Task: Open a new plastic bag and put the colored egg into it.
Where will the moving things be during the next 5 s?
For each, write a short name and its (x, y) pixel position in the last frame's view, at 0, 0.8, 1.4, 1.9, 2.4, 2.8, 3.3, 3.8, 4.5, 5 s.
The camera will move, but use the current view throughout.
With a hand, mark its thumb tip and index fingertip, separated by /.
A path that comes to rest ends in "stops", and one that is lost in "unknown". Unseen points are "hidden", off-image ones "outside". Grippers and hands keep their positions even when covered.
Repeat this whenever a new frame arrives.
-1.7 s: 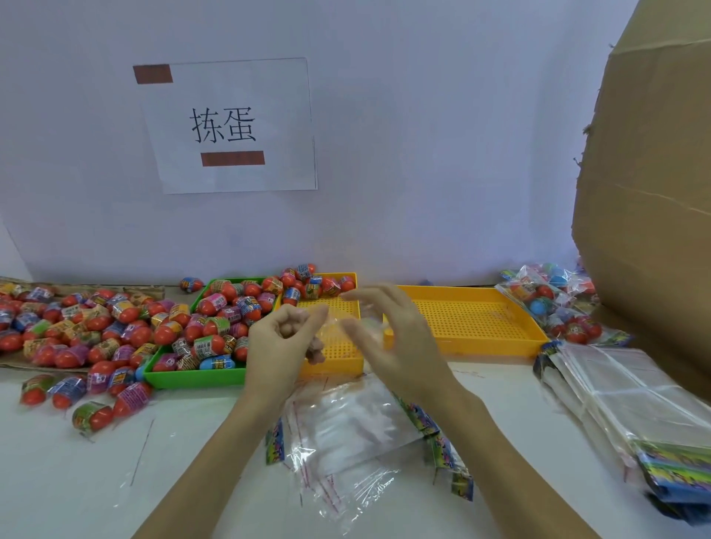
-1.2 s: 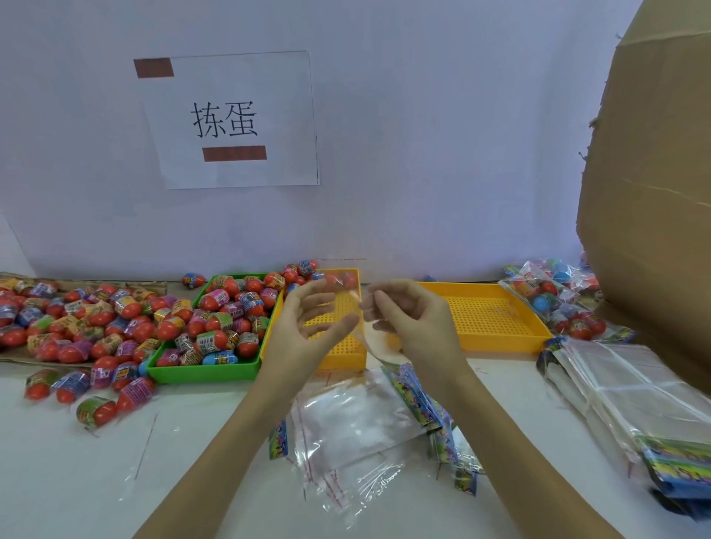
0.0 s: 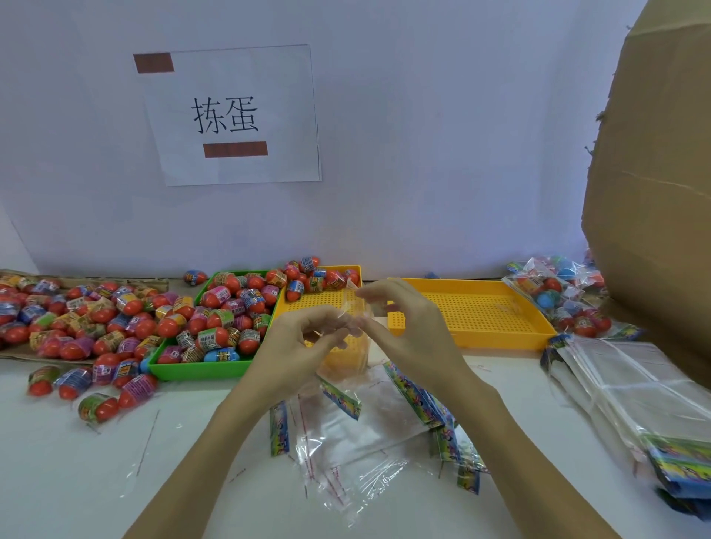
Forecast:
clear plastic bag with colorful header: (344, 356) (334, 375) (339, 401) (340, 401) (336, 329) (347, 330) (349, 339) (352, 359) (356, 392) (366, 371)
red toy egg with blue wrapper: hidden hidden hidden hidden hidden hidden (261, 290) (332, 293) (348, 316) (372, 293)
left hand: (347, 329)/(358, 324) (360, 338)/(354, 318) (373, 352)/(371, 333) (370, 364)/(370, 334) (336, 310)/(330, 298) (312, 296)/(311, 289) (278, 316)/(273, 308) (338, 304)/(327, 275) (345, 330)/(357, 298) (363, 315)/(327, 270)
right hand: (354, 315)/(355, 295) (355, 333)/(362, 333) (359, 332)/(364, 352) (359, 336)/(352, 343) (362, 303)/(364, 301) (370, 315)/(368, 322) (369, 318)/(369, 325) (364, 325)/(365, 330) (345, 323)/(346, 288) (367, 299)/(381, 287)

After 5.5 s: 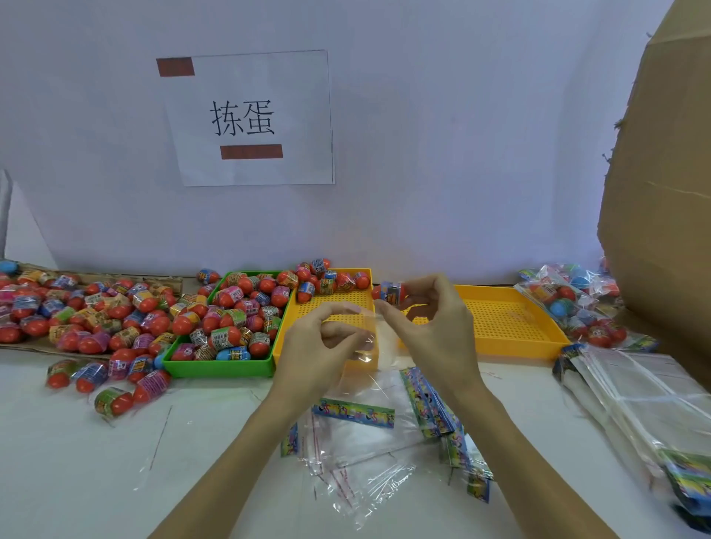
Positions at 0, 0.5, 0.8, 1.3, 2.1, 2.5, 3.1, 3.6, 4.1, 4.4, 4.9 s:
clear plastic bag with colorful header: (358, 369) (358, 370) (356, 369) (356, 372) (354, 380) (362, 376) (308, 334) (295, 335) (319, 341) (340, 341) (345, 351)
red toy egg with blue wrapper: (389, 292) (371, 306) (359, 310) (379, 302) (354, 375) (369, 381) (306, 343) (291, 341) (320, 348) (348, 353) (353, 362)
red toy egg with printed wrapper: hidden hidden hidden hidden hidden hidden hidden hidden hidden (364, 274) (357, 296)
left hand: (366, 334)/(362, 311) (371, 332)/(364, 301) (372, 329)/(359, 293) (373, 333)/(362, 303) (369, 334)/(366, 299) (376, 327)/(376, 319) (292, 292)/(296, 294) (275, 294)/(280, 297) (313, 298)/(317, 299) (343, 310)/(345, 302) (361, 326)/(356, 290)
right hand: (377, 302)/(403, 290) (366, 320)/(371, 290) (366, 318)/(358, 288) (388, 305)/(384, 286) (359, 324)/(355, 343) (369, 319)/(365, 319) (346, 304)/(332, 295) (321, 303)/(314, 277) (360, 285)/(362, 282) (366, 279)/(364, 261) (362, 294)/(362, 280)

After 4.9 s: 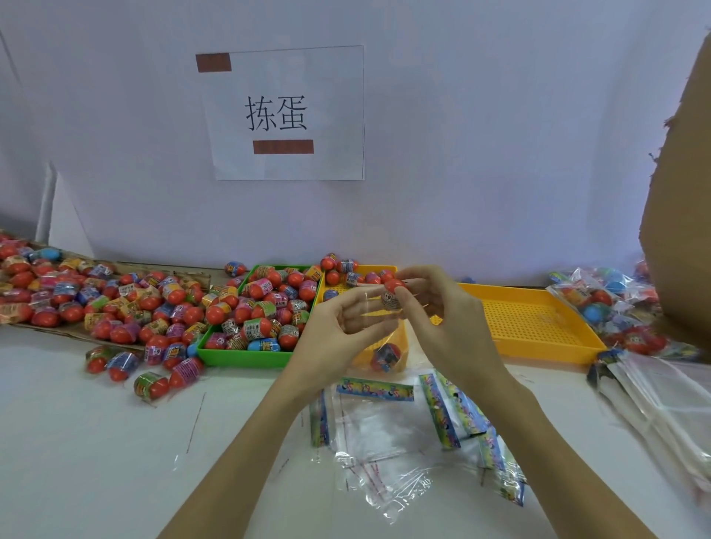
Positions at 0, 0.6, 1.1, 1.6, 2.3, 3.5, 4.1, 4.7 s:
clear plastic bag with colorful header: (378, 347) (377, 345) (381, 355) (378, 357) (350, 315) (311, 292) (316, 294) (380, 343)
red toy egg with blue wrapper: (386, 358) (382, 357) (388, 372) (388, 370) (357, 325) (318, 301) (325, 303) (391, 356)
red toy egg with printed wrapper: (392, 292) (391, 298) (386, 352) (374, 349) (335, 319) hidden hidden (372, 344)
red toy egg with orange wrapper: hidden hidden hidden hidden hidden (328, 338) (386, 302) (397, 281)
left hand: (395, 322)/(390, 287) (395, 320)/(391, 280) (400, 322)/(393, 276) (390, 312)/(383, 285) (347, 291)/(342, 295) (299, 272)/(297, 270) (304, 274)/(302, 272) (389, 319)/(382, 281)
right hand: (398, 290)/(397, 276) (389, 306)/(394, 284) (393, 306)/(381, 322) (390, 320)/(391, 297) (414, 291)/(408, 269) (322, 346)/(325, 339) (368, 304)/(367, 301) (397, 293)/(401, 273)

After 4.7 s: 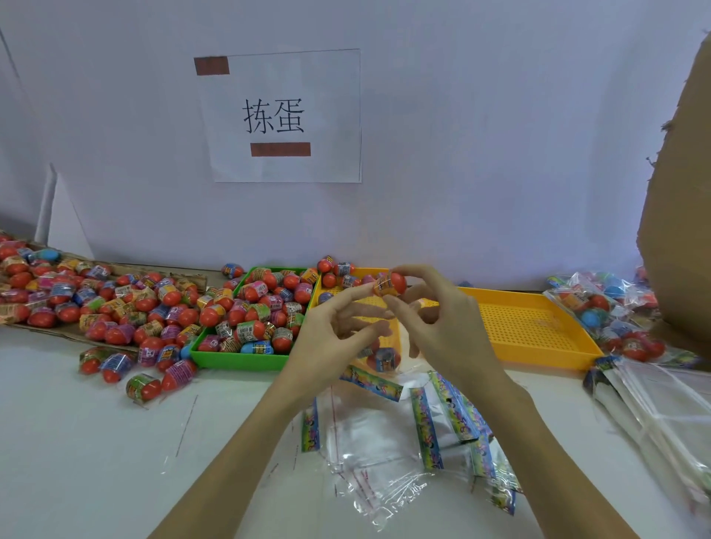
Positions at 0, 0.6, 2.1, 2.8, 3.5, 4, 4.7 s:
clear plastic bag with colorful header: (373, 347) (373, 344) (286, 299) (293, 306) (356, 326) (383, 345) (382, 357)
red toy egg with blue wrapper: (383, 360) (384, 361) (300, 307) (305, 310) (369, 344) (391, 366) (389, 372)
red toy egg with printed wrapper: (364, 348) (363, 354) hidden hidden (341, 345) hidden hidden
red toy egg with orange wrapper: (390, 284) (373, 315) hidden hidden (345, 325) (376, 332) (374, 343)
red toy egg with pink wrapper: hidden hidden hidden hidden (411, 294) (408, 280) (401, 308)
left hand: (382, 323)/(375, 284) (390, 318)/(382, 279) (263, 271)/(244, 254) (271, 273)/(253, 260) (353, 296)/(353, 280) (397, 322)/(395, 287) (395, 322)/(385, 284)
right hand: (390, 297)/(394, 277) (388, 304)/(384, 297) (338, 293)/(336, 286) (363, 296)/(357, 282) (420, 277)/(411, 283) (419, 279)/(410, 267) (401, 307)/(399, 299)

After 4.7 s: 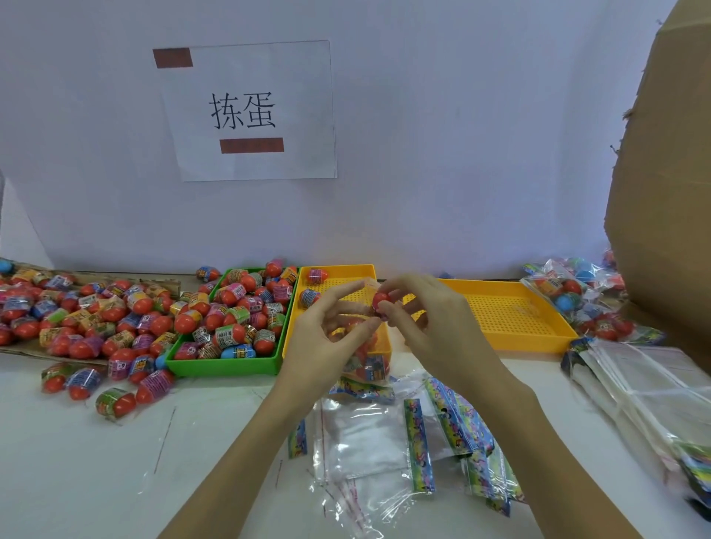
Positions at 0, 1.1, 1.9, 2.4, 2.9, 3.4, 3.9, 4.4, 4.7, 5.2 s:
clear plastic bag with colorful header: (367, 353) (366, 357) (378, 335) (366, 350) (360, 356) (377, 354) (382, 375) (385, 382) stops
red toy egg with blue wrapper: (374, 368) (372, 375) (389, 353) (377, 376) (370, 382) (391, 379) (396, 395) (401, 397) stops
red toy egg with printed wrapper: hidden hidden (362, 351) (352, 368) (346, 368) (363, 376) (368, 397) (372, 402) stops
red toy egg with orange wrapper: (358, 340) (361, 347) (356, 344) (352, 342) (348, 343) (364, 348) (371, 367) (374, 372) stops
red toy egg with pink wrapper: (383, 302) (377, 351) (386, 327) (374, 350) (368, 355) (388, 351) (391, 364) (393, 367) stops
left hand: (378, 317)/(365, 279) (357, 300)/(372, 290) (381, 309)/(372, 292) (355, 293)/(360, 296) (355, 298)/(359, 293) (361, 306)/(363, 295) (360, 317)/(371, 311) (362, 327)/(379, 323) (359, 324)/(375, 317) (361, 321)/(377, 319)
right hand: (383, 302)/(380, 293) (367, 330)/(378, 326) (390, 295)/(387, 295) (395, 288)/(393, 281) (391, 309)/(393, 318) (410, 291)/(403, 286) (371, 313)/(364, 301) (377, 315)/(372, 310) (373, 324)/(371, 313) (375, 314)/(377, 314)

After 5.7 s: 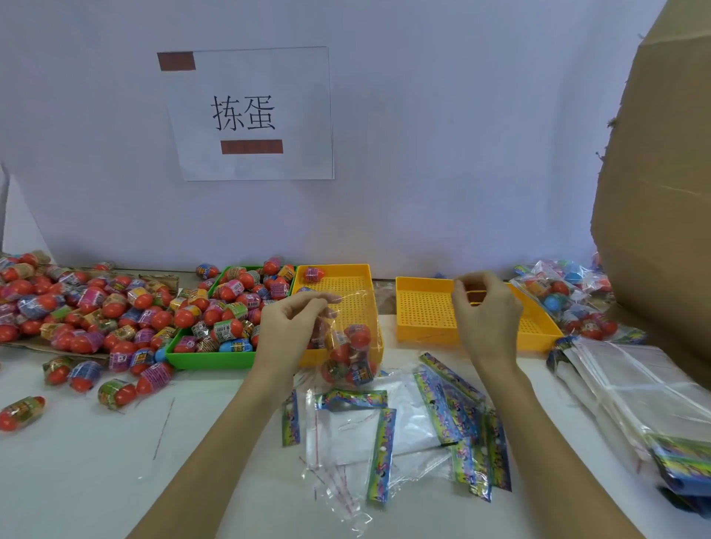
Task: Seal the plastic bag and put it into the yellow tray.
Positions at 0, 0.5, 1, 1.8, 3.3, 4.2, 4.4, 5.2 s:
clear plastic bag with colorful header: (350, 351) (341, 353) (345, 356) (379, 356) (375, 349) (366, 341) (372, 333) (383, 344)
red toy egg with blue wrapper: (361, 371) (352, 374) (357, 377) (396, 366) (387, 357) (376, 352) (385, 344) (397, 350)
red toy egg with printed wrapper: (334, 370) (326, 371) (330, 375) (371, 370) (361, 357) (350, 346) (358, 340) (372, 358)
red toy egg with orange wrapper: (338, 346) (332, 350) (337, 352) (364, 342) (362, 334) (361, 321) (360, 318) (364, 337)
red toy egg with pink wrapper: (358, 338) (356, 339) (357, 339) (387, 338) (383, 334) (378, 325) (381, 319) (385, 325)
left hand: (319, 302)/(338, 300) (323, 293)/(335, 291) (330, 290)/(337, 293) (350, 319)/(346, 312) (327, 313)/(346, 309) (344, 307)/(347, 293) (344, 306)/(347, 291) (353, 307)/(356, 309)
right hand: (459, 282)/(457, 282) (385, 328)/(388, 328) (368, 323)/(371, 326) (398, 307)/(395, 308) (419, 308)/(397, 311) (389, 319)/(386, 323) (396, 306)/(389, 313) (393, 297)/(385, 308)

